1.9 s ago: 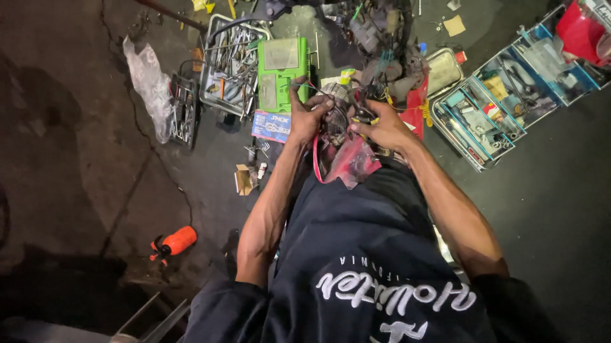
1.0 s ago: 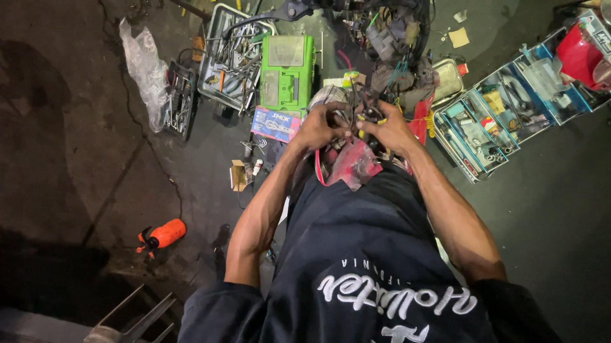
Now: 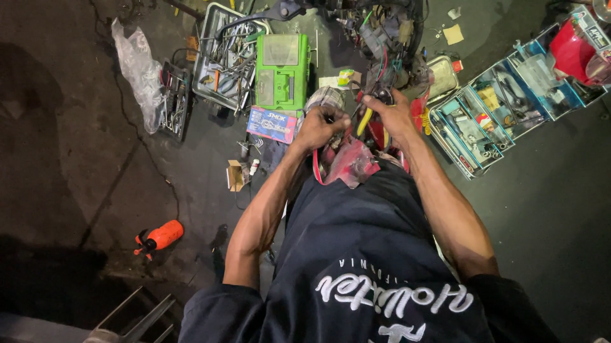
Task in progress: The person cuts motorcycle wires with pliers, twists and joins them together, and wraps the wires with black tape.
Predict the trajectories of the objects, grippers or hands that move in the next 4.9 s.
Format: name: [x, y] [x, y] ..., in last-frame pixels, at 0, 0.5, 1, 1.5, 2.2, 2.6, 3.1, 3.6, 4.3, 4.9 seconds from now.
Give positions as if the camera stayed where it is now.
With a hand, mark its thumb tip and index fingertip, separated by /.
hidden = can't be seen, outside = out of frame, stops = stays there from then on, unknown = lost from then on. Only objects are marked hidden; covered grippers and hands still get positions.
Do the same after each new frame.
yellow-handled pliers: [376, 105] [377, 102] [368, 110] [371, 106] [372, 98] [370, 98] [371, 96] [370, 93] [369, 95] [385, 84]
short piece of wire: [347, 118] [351, 111] [349, 110] [346, 112] [345, 111] [342, 110] [338, 109] [330, 107] [342, 112] [381, 64]
bundle of colored motorcycle wires: [382, 72] [380, 71] [376, 75] [368, 74] [364, 68] [368, 68] [367, 67] [369, 65] [371, 69] [387, 57]
left hand: [349, 121]/[348, 116] [355, 116]/[354, 108] [354, 115]/[351, 108] [349, 116]/[347, 109] [347, 117]/[345, 111] [343, 113]/[345, 109] [337, 110]/[342, 108] [325, 107]/[334, 102] [346, 116]/[344, 103] [388, 70]/[385, 47]
right hand: [372, 100]/[384, 93] [378, 98]/[384, 97] [349, 109]/[358, 106] [360, 102]/[370, 100] [362, 95]/[370, 91] [359, 91]/[366, 89] [370, 91]/[376, 89] [372, 87]/[380, 89] [362, 88]/[374, 89] [367, 82]/[372, 75]

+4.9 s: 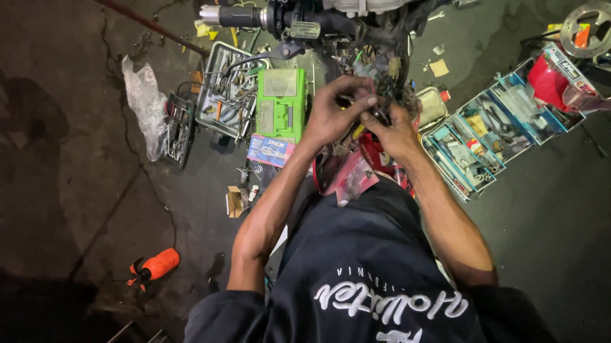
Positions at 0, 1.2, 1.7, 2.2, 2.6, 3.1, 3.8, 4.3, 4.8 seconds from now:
yellow-handled pliers: [375, 114] [381, 141] [398, 143] [404, 144] [413, 145] [419, 143] [398, 161] [281, 178] [444, 220]
small red plastic bag: [350, 177] [362, 179] [376, 183] [381, 181] [384, 181] [389, 176] [356, 185] [360, 172] [363, 161]
short piece of wire: [370, 97] [364, 128] [381, 137] [386, 138] [394, 135] [408, 130] hidden hidden hidden
bundle of colored motorcycle wires: [376, 91] [401, 116] stops
left hand: [377, 102]/[374, 82] [366, 131]/[362, 126] [383, 138]/[386, 135] [390, 137]/[392, 135] [394, 137]/[395, 137] [407, 131]/[406, 135] [395, 147]/[388, 150] unknown
right hand: [359, 113]/[363, 106] [380, 155]/[381, 132] [394, 157]/[402, 131] [400, 155]/[406, 131] [407, 155]/[413, 136] [409, 152]/[419, 136] [381, 175]/[385, 162] [286, 166]/[288, 170] [431, 214]/[439, 209]

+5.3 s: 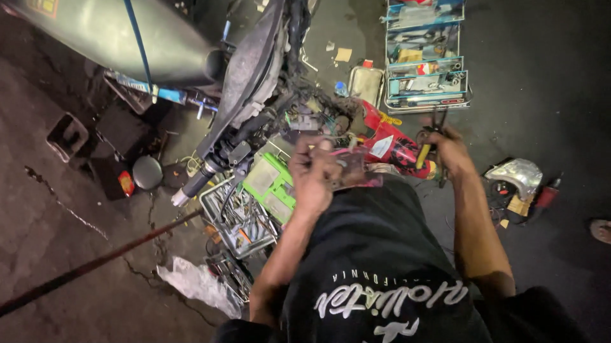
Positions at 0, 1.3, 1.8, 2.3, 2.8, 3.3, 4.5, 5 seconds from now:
yellow-handled pliers: [434, 138] [335, 97] [333, 116] [335, 113] [335, 113] [335, 113] [335, 113] [335, 107]
small red plastic bag: [351, 169] [286, 181] [299, 180] [308, 179] [327, 181] [332, 182] stops
short piece of wire: [329, 146] [258, 192] [278, 180] [296, 169] [311, 160] [322, 165] hidden hidden
bundle of colored motorcycle wires: [345, 134] [345, 134] [345, 134] [345, 134] [345, 134] [334, 147] hidden hidden
left hand: [327, 145]/[326, 141] [249, 197]/[251, 193] unknown
right hand: [417, 136]/[422, 125] [314, 109]/[341, 72] [316, 132]/[322, 103] [368, 119]/[367, 115] [390, 145]/[388, 135] [356, 152]/[354, 142] [351, 128]/[352, 124] [331, 115]/[333, 94]

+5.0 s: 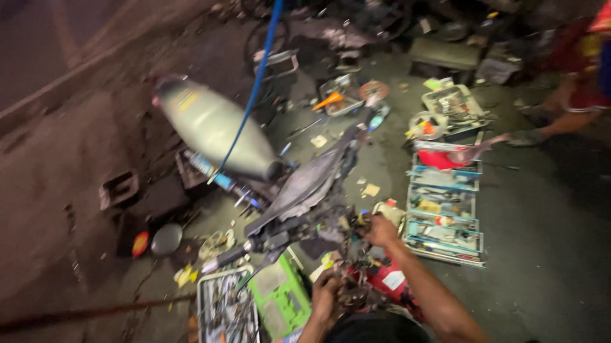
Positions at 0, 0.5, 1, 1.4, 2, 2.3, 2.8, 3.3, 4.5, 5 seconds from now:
yellow-handled pliers: [363, 225] [392, 214] [386, 249] [388, 191] [281, 248] [277, 256] [276, 248] [403, 250] [368, 290] [371, 293]
small red plastic bag: [351, 291] [350, 283] [356, 283] [349, 284] [340, 285] [340, 288] [343, 288] [352, 284] [351, 293] [352, 293]
roll of black tape: hidden hidden hidden [372, 220] [300, 228] [284, 227] [274, 228] stops
left hand: [342, 277]/[340, 275] [337, 275]/[336, 270] [344, 272]/[342, 273] [333, 276]/[331, 272] [329, 277]/[328, 275] [328, 281]/[326, 278] [331, 278]/[331, 275] [342, 281]/[341, 278] [346, 277]/[342, 276] [348, 276]/[344, 275]
right hand: [358, 231]/[363, 214] [391, 214]/[403, 224] [392, 249]/[384, 249] [378, 188]/[393, 188] [285, 233]/[285, 222] [277, 238]/[269, 240] [268, 228]/[261, 228] [395, 279]/[393, 256] [370, 305]/[354, 278] [372, 303]/[356, 277]

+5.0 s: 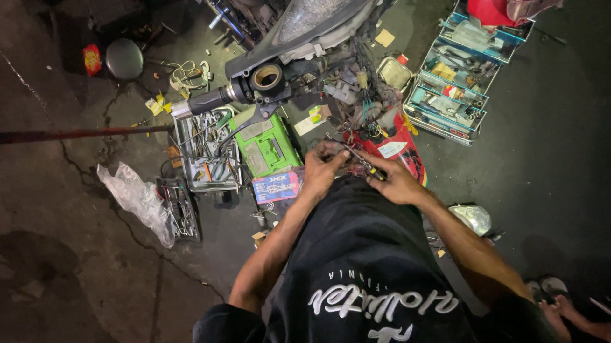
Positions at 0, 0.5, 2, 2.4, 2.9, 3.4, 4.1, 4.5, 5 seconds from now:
yellow-handled pliers: [367, 167] [370, 173] [366, 89] [398, 95] stops
small red plastic bag: [350, 169] [353, 171] [332, 169] [358, 175] [382, 178] [403, 179] [374, 168] [378, 171] hidden
short piece of wire: [346, 149] [350, 161] [323, 163] [353, 158] [386, 149] [408, 146] [393, 143] [392, 142] [387, 132]
left hand: [350, 151]/[345, 148] [358, 161]/[350, 164] [320, 162]/[321, 168] [350, 156]/[350, 153] [385, 140]/[380, 135] [363, 112]/[358, 113] [376, 113]/[390, 104] [353, 115]/[360, 109] [365, 114]/[363, 115]
right hand: [369, 181]/[358, 152] [371, 190]/[361, 161] [366, 107]/[362, 90] [359, 173]/[358, 154] [389, 164]/[385, 158] [415, 160]/[409, 154] [395, 152]/[393, 148] [394, 149]/[395, 147] [389, 137]/[391, 130]

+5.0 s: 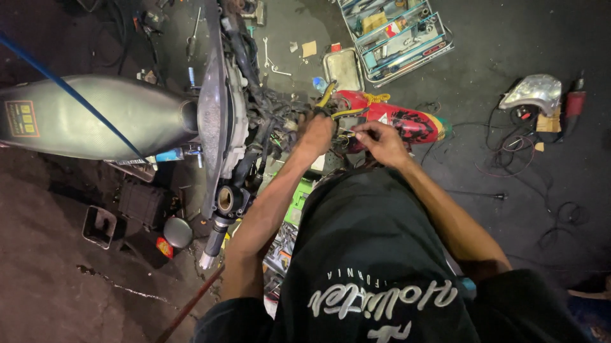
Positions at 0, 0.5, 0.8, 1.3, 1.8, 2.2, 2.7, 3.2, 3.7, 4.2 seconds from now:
short piece of wire: [352, 132] [344, 128] [340, 130] [351, 121] [344, 127] [340, 128] [339, 130] [341, 135] stops
bundle of colored motorcycle wires: [341, 141] [337, 137] [335, 137] [340, 133] [339, 134] [336, 136] [336, 138] [338, 141] [320, 134] [319, 134]
left hand: [327, 135]/[327, 135] [332, 132]/[339, 125] [338, 132]/[337, 126] [347, 145]/[340, 143] [344, 135]/[340, 140] [335, 136]/[336, 119] [336, 133]/[337, 127] [336, 137]/[338, 138] [335, 142]/[339, 141] [334, 142]/[334, 146]
right hand: [356, 134]/[354, 128] [353, 131]/[352, 128] [348, 133]/[347, 127] [355, 113]/[354, 112] [351, 123]/[349, 121] [347, 126]/[343, 124] [343, 130]/[340, 127] [343, 130]/[343, 130] [343, 138]/[340, 132] [342, 138]/[340, 134]

